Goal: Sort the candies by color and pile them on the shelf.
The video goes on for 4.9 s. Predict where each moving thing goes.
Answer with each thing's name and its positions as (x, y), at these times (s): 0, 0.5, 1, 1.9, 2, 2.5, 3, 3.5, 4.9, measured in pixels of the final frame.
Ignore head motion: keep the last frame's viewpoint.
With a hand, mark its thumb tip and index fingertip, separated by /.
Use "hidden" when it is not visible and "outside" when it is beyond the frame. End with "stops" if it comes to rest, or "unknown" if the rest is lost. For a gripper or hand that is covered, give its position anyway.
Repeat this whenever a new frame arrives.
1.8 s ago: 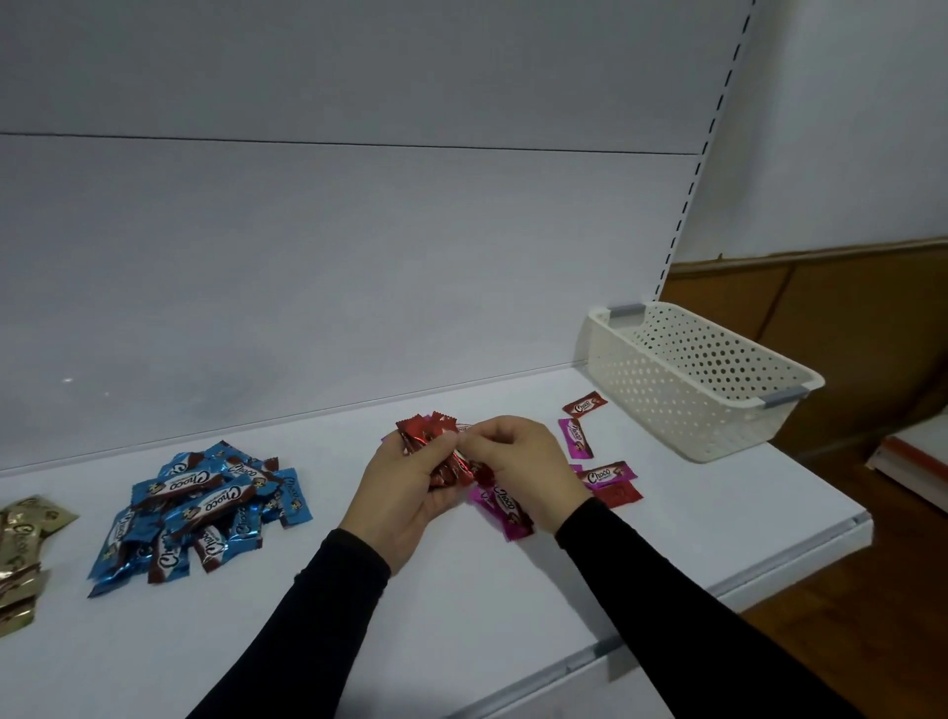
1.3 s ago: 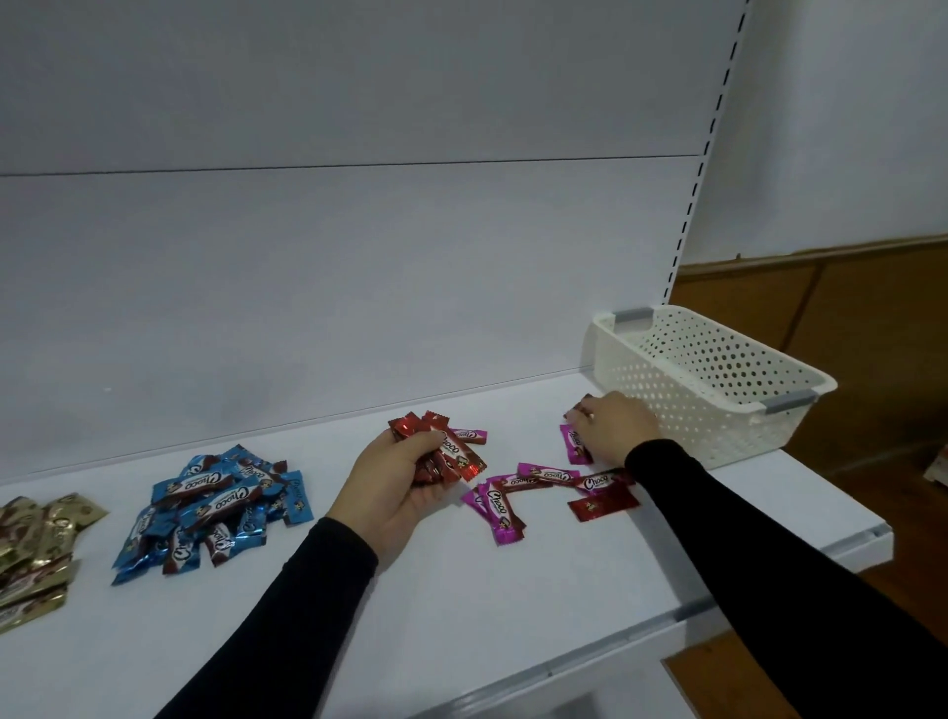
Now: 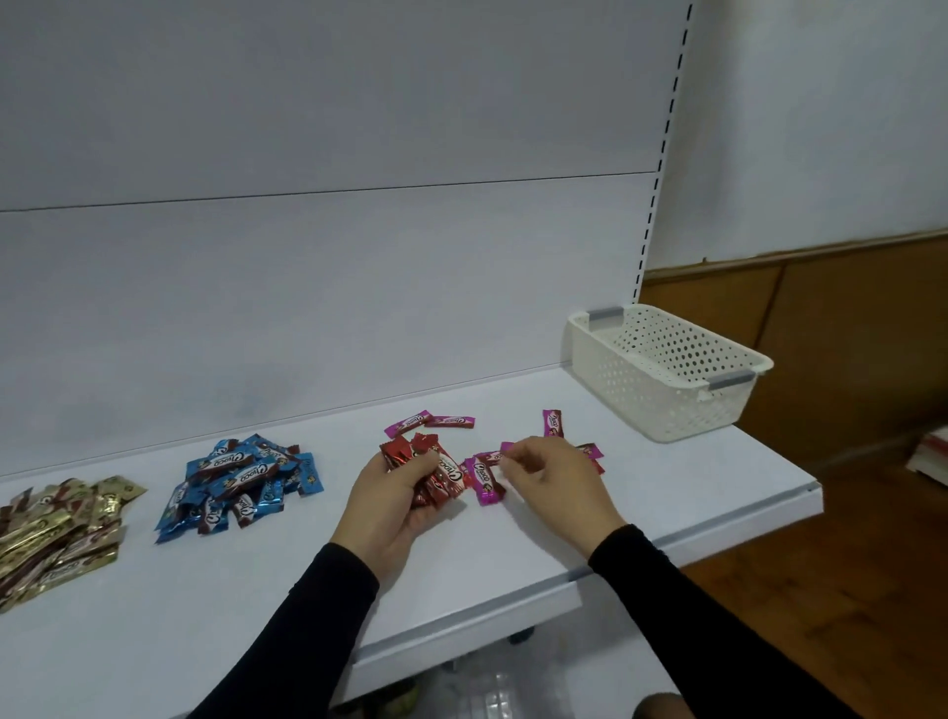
bunch of red candies: (424, 465) (408, 487) (410, 496) (461, 392) (482, 382) (540, 390) (530, 391) stops
red candy: (579, 482) (571, 499) (542, 486) hidden hidden hidden hidden hidden hidden
pile of pink candies: (486, 471) (486, 471) (486, 471) (486, 471) (486, 471) (520, 448) (486, 458) (487, 460) (457, 423)
left hand: (440, 458)/(440, 450) (419, 476)/(416, 467) (419, 484)/(418, 475) (473, 392)/(462, 379) (491, 382)/(482, 369) (545, 404)/(532, 370) (464, 434)/(441, 439) (460, 474)/(439, 431) (458, 440)/(433, 406)
right hand: (502, 461)/(502, 463) (561, 494)/(564, 488) (529, 476)/(537, 485) (524, 441)/(537, 419) (527, 441)/(539, 441) (548, 445)/(557, 441) (477, 481)/(497, 425) (490, 500)/(512, 477) (470, 432)/(467, 418)

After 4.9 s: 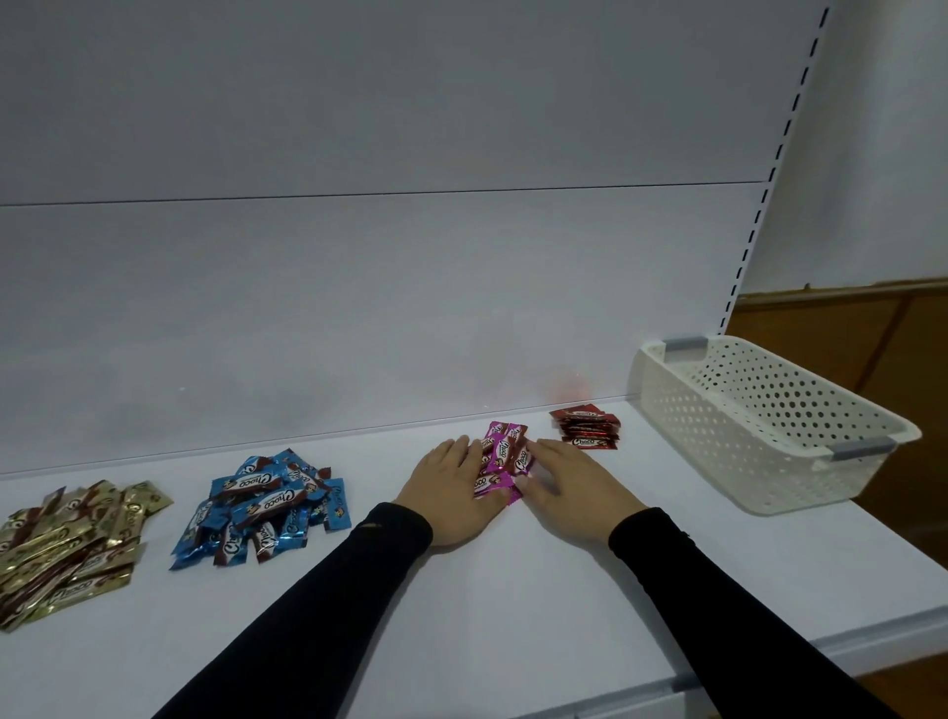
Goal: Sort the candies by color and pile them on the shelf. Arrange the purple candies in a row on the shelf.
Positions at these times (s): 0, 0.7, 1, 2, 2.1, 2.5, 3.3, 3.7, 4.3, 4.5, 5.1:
pile of blue candies: (264, 506) (264, 506) (270, 508) (366, 479) (360, 481) (393, 472) stops
pile of gold candies: (74, 549) (74, 549) (74, 549) (74, 549) (74, 549) (134, 528) (168, 505) (126, 530) stops
left hand: (504, 481)/(477, 437) (481, 463)/(465, 435) (340, 471)/(312, 430) (347, 491)/(322, 443) (305, 485)/(285, 448) (54, 547)/(36, 505) (145, 524)/(162, 477) outside outside outside outside
right hand: (518, 476)/(516, 456) (521, 469)/(520, 465) (417, 500)/(423, 459) (369, 514)/(378, 466) (369, 502)/(383, 456) (115, 568)/(157, 504) (99, 567)/(162, 528) (107, 533)/(177, 514) outside outside outside

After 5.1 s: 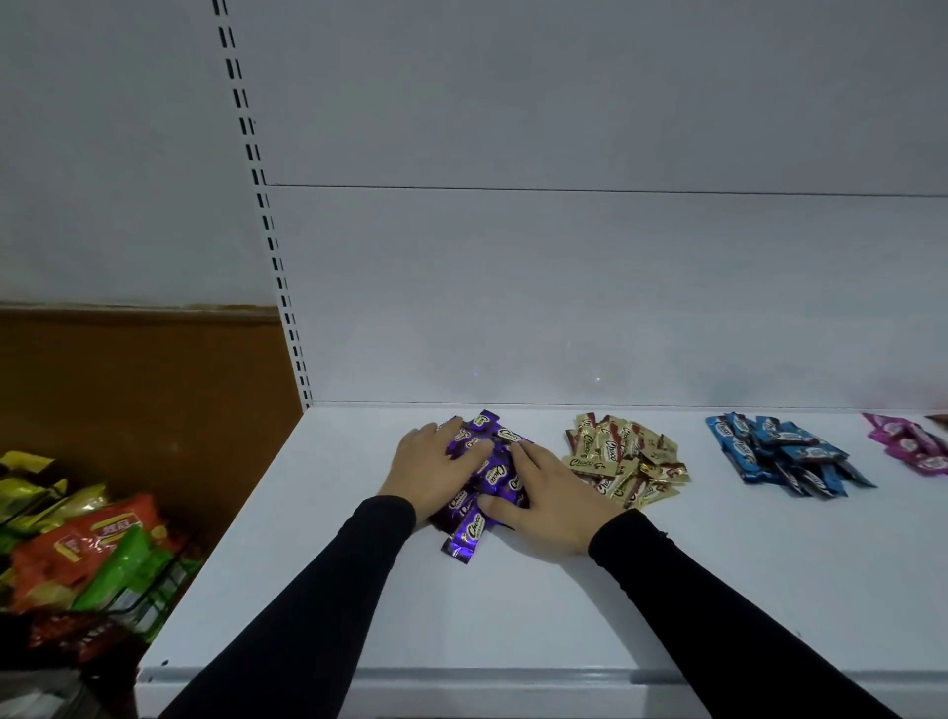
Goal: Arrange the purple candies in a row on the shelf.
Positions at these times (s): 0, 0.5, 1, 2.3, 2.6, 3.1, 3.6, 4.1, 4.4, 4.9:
pile of purple candies: (484, 474) (479, 479) (486, 475) (471, 503) stops
small bunch of purple candies: hidden hidden hidden (363, 482) (333, 471) (301, 419) (286, 422) (282, 424) (266, 426) (273, 424)
purple candy: hidden hidden hidden (429, 449) (420, 438) (370, 426) (366, 439) (368, 443) (351, 425) (342, 408)
left hand: (489, 441)/(471, 449) (507, 465)/(448, 417) (500, 476)/(479, 438) (400, 494)/(397, 465) (363, 474)/(350, 449) (321, 411)/(300, 391) (306, 413)/(285, 394) (299, 410)/(273, 393) (287, 409)/(256, 393) (293, 410)/(266, 393)
right hand: (481, 492)/(507, 435) (525, 487)/(506, 443) (518, 497)/(508, 472) (451, 452)/(442, 461) (446, 434)/(446, 429) (392, 416)/(385, 417) (382, 436)/(385, 431) (384, 437)/(361, 434) (357, 425)/(360, 428) (354, 401)/(359, 409)

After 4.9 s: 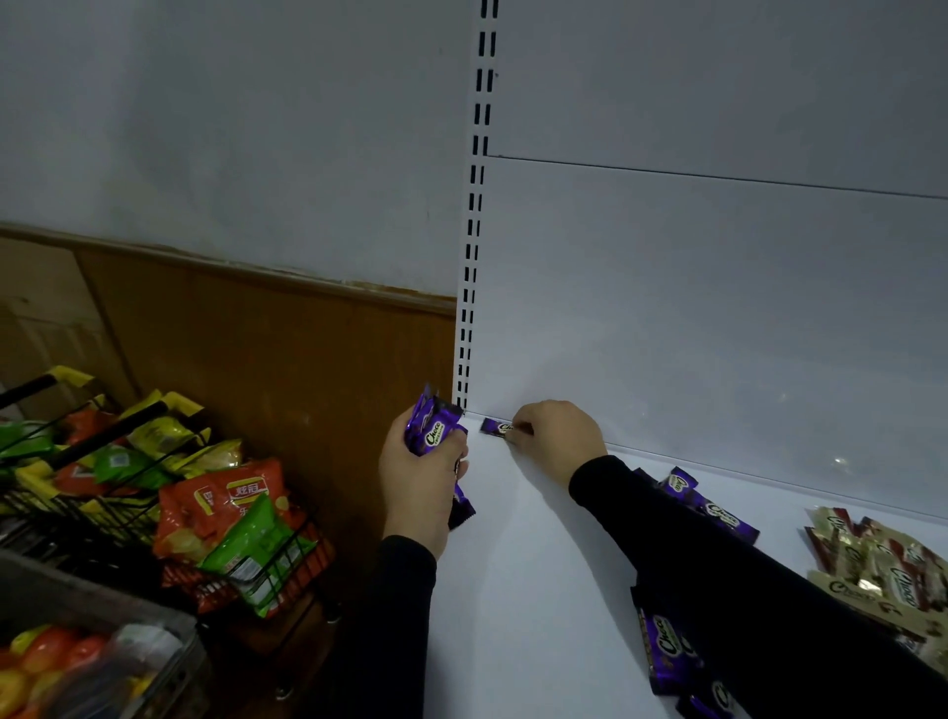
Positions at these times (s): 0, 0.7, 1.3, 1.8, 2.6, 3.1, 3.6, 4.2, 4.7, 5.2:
small bunch of purple candies: (437, 439) (465, 440) (480, 460) (481, 465) (437, 444) (437, 443) stops
purple candy: hidden hidden (489, 452) (489, 465) (513, 472) (514, 472) (504, 467) (507, 469) (496, 444) (493, 440)
left hand: (462, 428)/(432, 399) (496, 441)/(476, 406) (494, 428)/(502, 422) (498, 444)/(511, 439) (445, 417)/(436, 419) stops
right hand: (517, 423)/(519, 433) (500, 390)/(500, 408) (498, 438)/(502, 425) (501, 465)/(501, 424) (528, 474)/(526, 466) (532, 480)/(530, 474) (527, 469)/(522, 469) (523, 450)/(526, 456) (507, 444)/(502, 446) (500, 434)/(506, 430)

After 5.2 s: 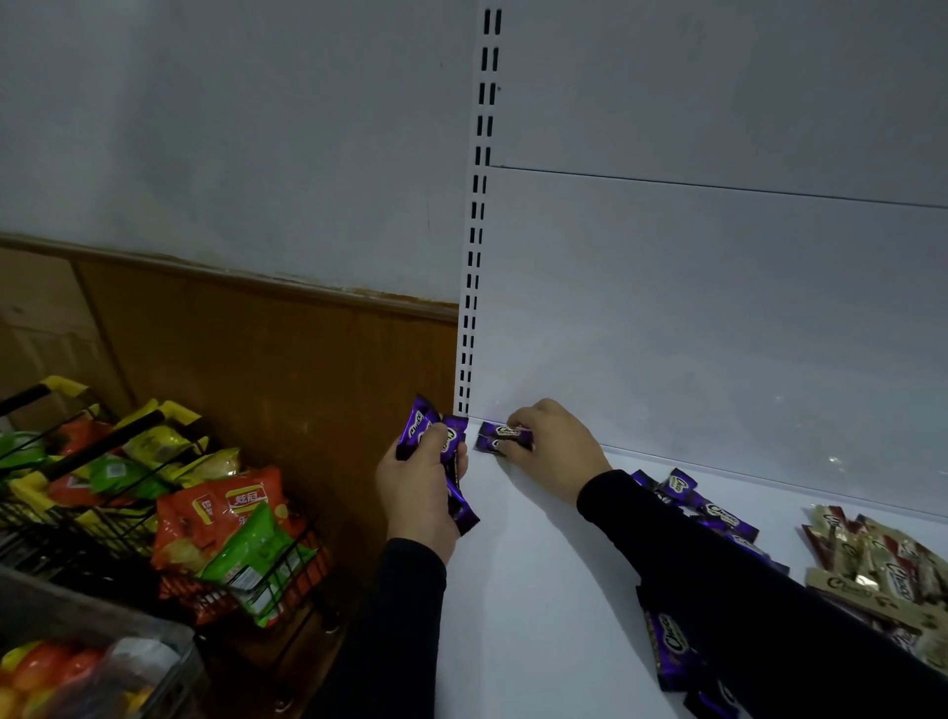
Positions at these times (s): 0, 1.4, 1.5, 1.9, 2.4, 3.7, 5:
small bunch of purple candies: (436, 446) (427, 447) (426, 447) (428, 445) (432, 445) (407, 483) (430, 492)
purple candy: (496, 445) (472, 443) stops
purple candy: hidden hidden hidden hidden hidden (490, 523) (471, 459)
left hand: (445, 425)/(438, 424) (431, 424)/(422, 424) (431, 424)/(423, 423) (433, 424)/(426, 422) (443, 424)/(437, 422) (417, 444)/(414, 448) (447, 456)/(451, 457)
right hand: (503, 439)/(509, 434) (475, 444)/(472, 448) (477, 443)/(476, 449) (481, 437)/(484, 445) (494, 432)/(494, 433) (497, 528)/(513, 525) (476, 439)/(472, 444)

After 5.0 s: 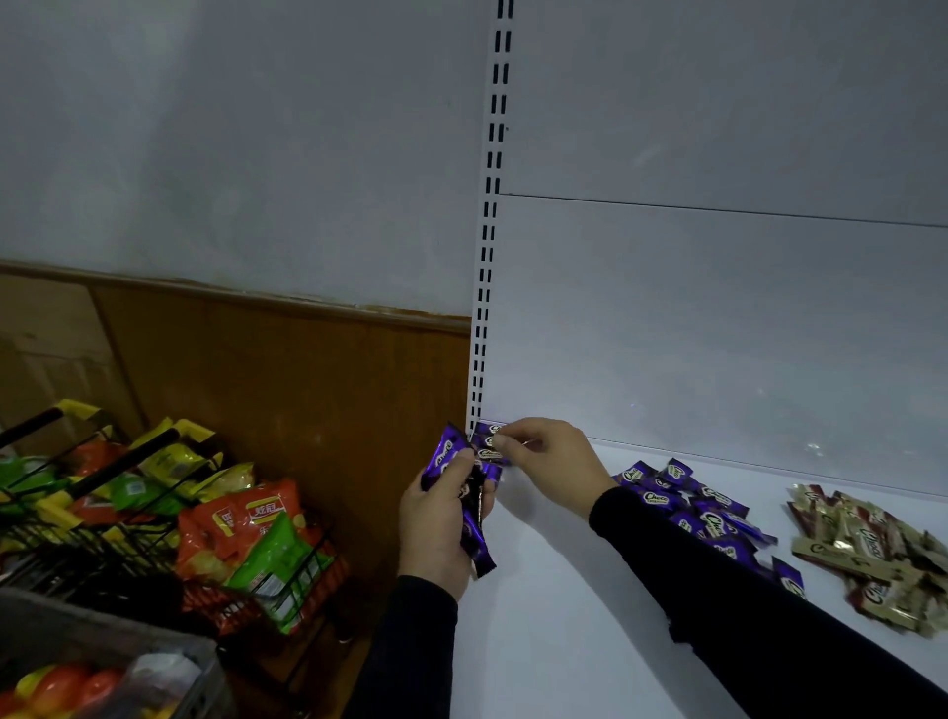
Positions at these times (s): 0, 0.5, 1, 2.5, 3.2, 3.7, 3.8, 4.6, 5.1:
small bunch of purple candies: (459, 483) (468, 490) (458, 490) (444, 494) (490, 509) (499, 516) (500, 517) (428, 510) (431, 513)
purple candy: hidden (524, 472) (516, 513) (488, 468) hidden hidden hidden (489, 470) (489, 470)
purple candy: hidden hidden hidden hidden (488, 478) (502, 481) (502, 482) (498, 505) (482, 486)
left hand: (474, 450)/(476, 452) (486, 456)/(491, 462) (461, 447)/(465, 454) (421, 450)/(435, 456) (491, 452)/(518, 465) (495, 457)/(521, 471) (496, 456)/(522, 471) (432, 471)/(435, 474) (434, 477)/(441, 481)
right hand: (496, 435)/(492, 440) (533, 477)/(528, 469) (546, 495)/(535, 497) (509, 473)/(509, 487) (521, 439)/(513, 446) (505, 478)/(516, 451) (509, 478)/(519, 450) (515, 501)/(517, 492) (495, 488)/(492, 481)

